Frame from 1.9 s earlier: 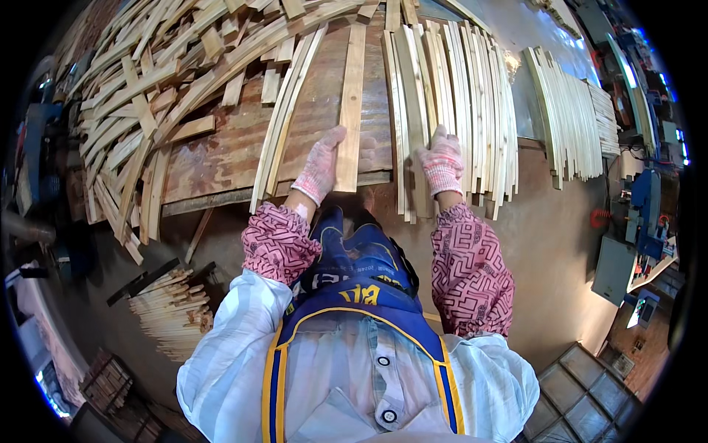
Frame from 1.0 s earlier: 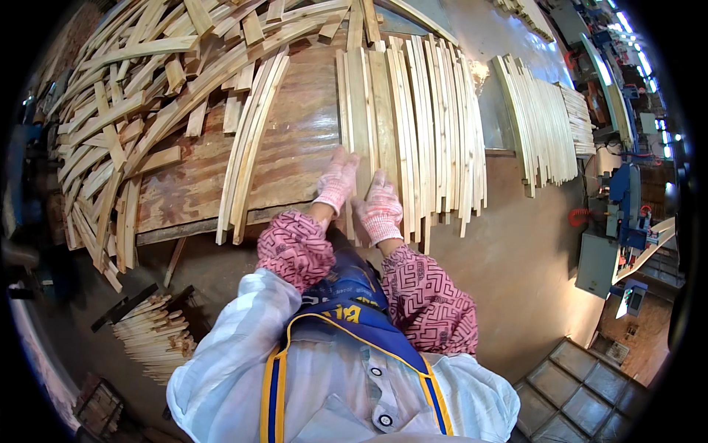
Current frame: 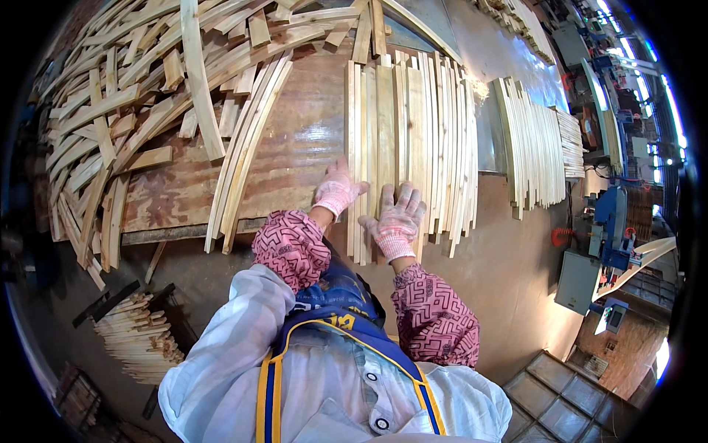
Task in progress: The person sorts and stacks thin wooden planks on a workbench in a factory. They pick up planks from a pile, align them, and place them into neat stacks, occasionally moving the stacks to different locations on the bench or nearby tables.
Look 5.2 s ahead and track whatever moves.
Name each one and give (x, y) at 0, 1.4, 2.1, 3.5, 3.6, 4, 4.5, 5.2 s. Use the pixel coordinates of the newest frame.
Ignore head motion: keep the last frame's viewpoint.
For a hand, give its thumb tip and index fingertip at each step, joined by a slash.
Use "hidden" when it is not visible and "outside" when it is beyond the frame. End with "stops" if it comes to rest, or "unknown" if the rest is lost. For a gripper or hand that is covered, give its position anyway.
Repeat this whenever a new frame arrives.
small bunch of narrow planks: (357, 155) (326, 171) (364, 168) (356, 167) (356, 167) (356, 167) hidden hidden
gathered bundle of wooden planks: hidden hidden hidden (307, 156) (308, 160) (250, 135) (128, 204) (114, 186)
pale wooden plank: hidden hidden (416, 167) (411, 141) (395, 138) (364, 143) hidden hidden
flat wooden plank: hidden (162, 100) (162, 100) (162, 100) (162, 100) (162, 100) (146, 94) hidden
left hand: (365, 189)/(338, 160) (318, 184)/(302, 164) (369, 187)/(336, 157) (295, 189)/(309, 190) (300, 185)/(309, 190) (253, 241)/(251, 223) (168, 243)/(165, 236) (158, 223)/(131, 210)
right hand: (368, 217)/(394, 186) (346, 249)/(349, 242) (368, 261)/(364, 260) (396, 197)/(416, 182) (381, 197)/(403, 177) (348, 175)/(373, 147) (179, 127)/(179, 136) (131, 129)/(126, 107)

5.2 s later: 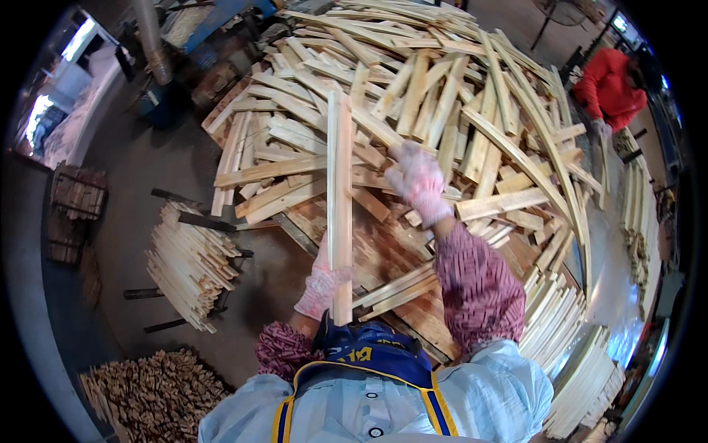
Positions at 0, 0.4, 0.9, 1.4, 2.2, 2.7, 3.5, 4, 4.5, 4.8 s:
gathered bundle of wooden planks: (340, 199) (306, 199) (305, 207) (311, 204) (307, 209) (315, 209) (304, 211) (307, 209) (302, 208) (308, 210)
light wooden slat: (360, 116) (324, 161) hidden hidden hidden hidden hidden hidden hidden hidden
tan wooden plank: (413, 94) (413, 94) (342, 113) (317, 194) (316, 208) (322, 213) (316, 203) (316, 208) hidden hidden
knotty pale plank: hidden (392, 120) (392, 120) (397, 116) (387, 210) (462, 303) (445, 296) stops
long yellowish plank: hidden hidden hidden hidden hidden hidden (440, 95) (403, 176) (429, 172) (540, 354)
left hand: (357, 271)/(335, 229) (325, 231)/(311, 215) (322, 258)/(307, 231) (327, 259)/(328, 246) (315, 256)/(317, 245) (315, 252)/(322, 245) (313, 267)/(315, 258) (317, 259)/(319, 248) (307, 245)/(315, 241) (309, 242)/(316, 236)
right hand: (388, 173)/(395, 149) (338, 224)/(344, 199) (317, 170)/(343, 150) (376, 124)/(406, 126) (394, 261)/(398, 243) (479, 283)/(477, 274) (417, 146)/(412, 141) (401, 233)/(415, 214) (406, 287)/(435, 267) (487, 386)/(503, 387)

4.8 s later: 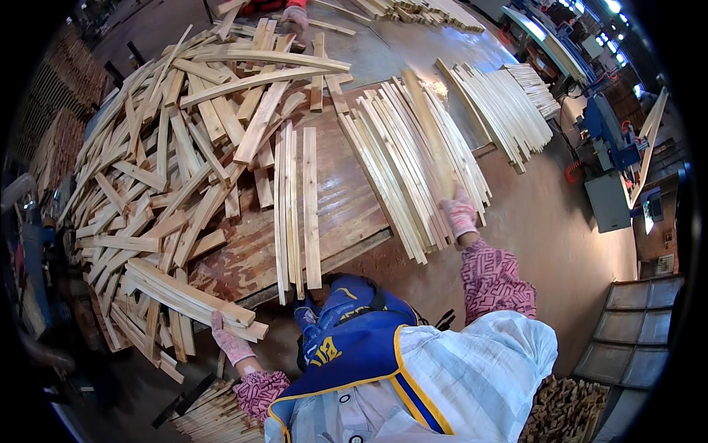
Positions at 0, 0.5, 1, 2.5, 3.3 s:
gathered bundle of wooden planks: (190, 299) (198, 287) (223, 261) (380, 200) (388, 172)
long yellowish plank: (434, 138) (377, 103) (262, 169) (375, 213) (477, 121)
left hand: (215, 312)/(218, 305) (232, 305)/(231, 297) (280, 332)/(279, 304) (385, 238)/(376, 229) (415, 215)/(386, 193)
right hand: (441, 204)/(453, 187) (388, 199)/(398, 174) (305, 265)/(305, 223) (398, 240)/(396, 221) (486, 181)/(495, 165)

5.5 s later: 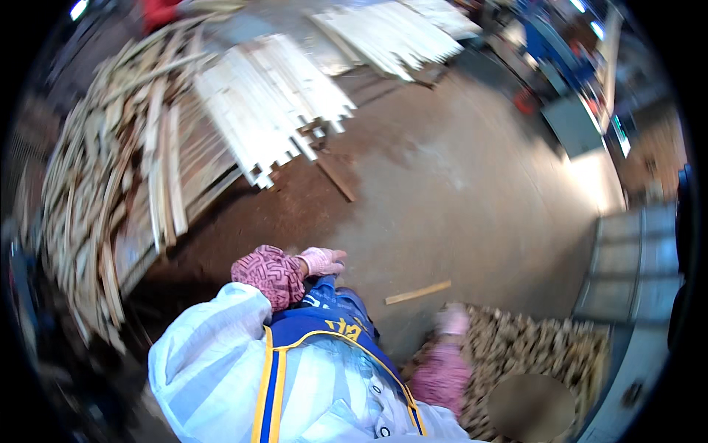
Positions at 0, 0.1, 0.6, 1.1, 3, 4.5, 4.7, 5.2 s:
row of aligned wooden planks: (274, 102) (274, 102) (274, 102) (274, 102) (274, 102) (246, 102) (248, 110) (266, 126)
loose wooden plank: hidden hidden (280, 52) (257, 50) hidden hidden hidden hidden
left hand: (339, 266)/(338, 253) (319, 259)/(315, 245) (231, 251)/(229, 252) (232, 174)/(227, 178) (272, 215)/(274, 218) (220, 167)/(218, 173) (221, 162)/(223, 164) (242, 175)/(241, 175)
right hand: (448, 307)/(446, 307) (385, 282)/(384, 281) (372, 126)/(378, 121) (291, 76)/(298, 62) (420, 218)/(418, 220) (301, 81)/(303, 81) (300, 85)/(304, 89) (323, 108)/(325, 111)

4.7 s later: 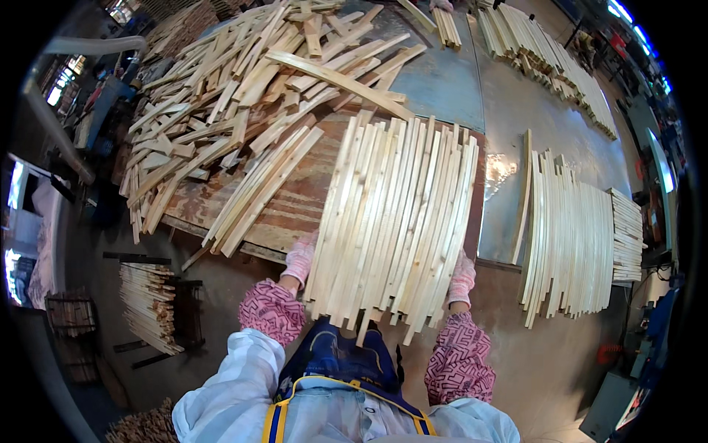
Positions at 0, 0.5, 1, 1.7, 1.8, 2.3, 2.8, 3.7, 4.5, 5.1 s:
row of aligned wooden planks: (393, 221) (373, 261) (374, 270) (376, 303) (388, 308) (566, 398) (616, 415) hidden hidden hidden
left hand: (322, 234)/(326, 232) (315, 277)/(320, 269) (314, 285)/(324, 279) (288, 296)/(301, 291) (289, 302)/(303, 296) (487, 398)/(503, 391) (605, 390)/(605, 386) (662, 322)/(662, 321) unknown
right hand: (460, 251)/(462, 251) (445, 299)/(447, 294) (439, 311)/(436, 302) (418, 337)/(421, 322) (425, 340)/(426, 324) (549, 410)/(551, 399) outside unknown

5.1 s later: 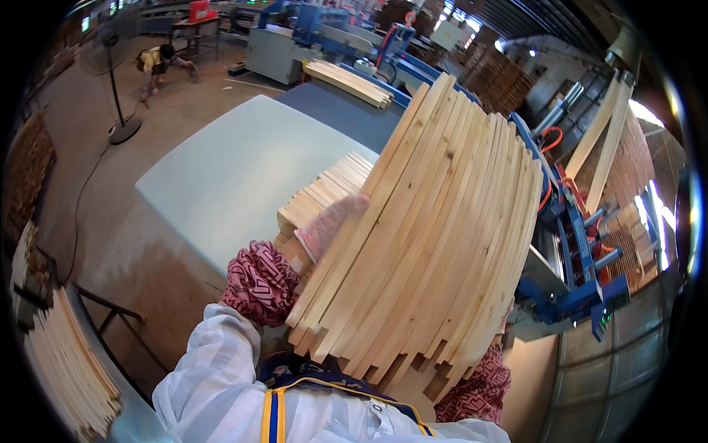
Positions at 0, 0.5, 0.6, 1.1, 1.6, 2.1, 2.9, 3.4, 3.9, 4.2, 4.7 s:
row of aligned wooden planks: (426, 238) (408, 253) (403, 253) (403, 258) stops
left hand: (363, 197)/(379, 210) (348, 217)/(354, 204) (349, 216)/(354, 206) (346, 200)/(348, 193) (295, 368)/(291, 364) (415, 430)/(400, 424) outside outside unknown
right hand: (497, 290)/(489, 286) (479, 297)/(477, 293) (475, 303)/(477, 294) (483, 289)/(478, 291) (465, 295)/(466, 276) (463, 381)/(453, 369) outside outside unknown

